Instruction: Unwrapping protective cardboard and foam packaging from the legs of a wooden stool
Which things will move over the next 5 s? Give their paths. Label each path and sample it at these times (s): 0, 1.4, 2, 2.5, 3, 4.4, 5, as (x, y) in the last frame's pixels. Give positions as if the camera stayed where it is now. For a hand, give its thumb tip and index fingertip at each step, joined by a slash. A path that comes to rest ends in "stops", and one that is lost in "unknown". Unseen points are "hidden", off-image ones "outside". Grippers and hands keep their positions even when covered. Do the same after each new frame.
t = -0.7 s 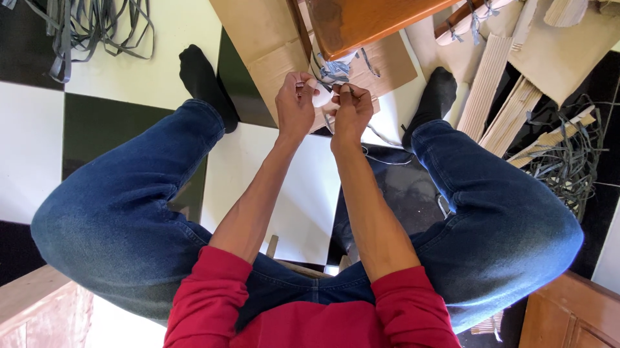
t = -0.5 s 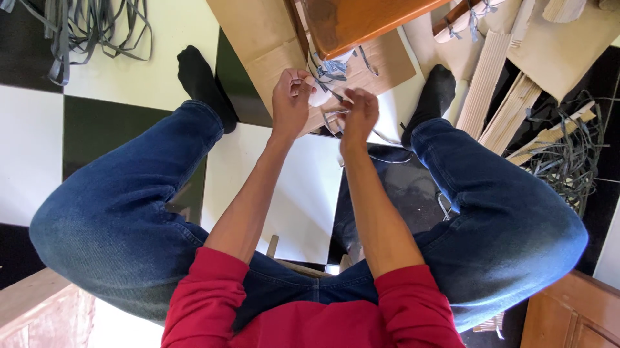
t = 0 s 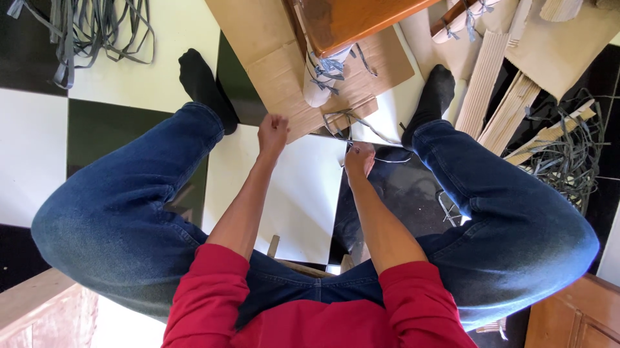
grey tie strap: (348, 137) (327, 140) (322, 138) (327, 122) (284, 64) (274, 65) (278, 66)
left hand: (286, 120)/(284, 122) (288, 156)/(288, 155) (140, 297)/(160, 272) (206, 123)/(204, 104) (262, 67)/(261, 71) (274, 98)/(276, 97) (274, 74)/(278, 70)
right hand: (356, 148)/(352, 143) (333, 149)/(331, 150) (326, 147)/(324, 147) (342, 126)/(341, 124) (324, 91)/(335, 82) (287, 77)/(283, 69) (283, 81)/(278, 76)

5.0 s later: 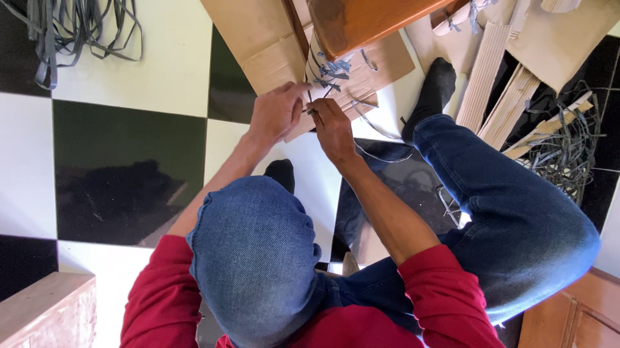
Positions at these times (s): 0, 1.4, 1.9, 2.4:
left hand: (303, 102)/(307, 97) (288, 79)/(294, 84) (288, 83)/(293, 89) (292, 88)/(296, 91)
right hand: (313, 110)/(308, 105) (350, 102)/(347, 105) (324, 101)/(324, 100) (325, 98)/(318, 102)

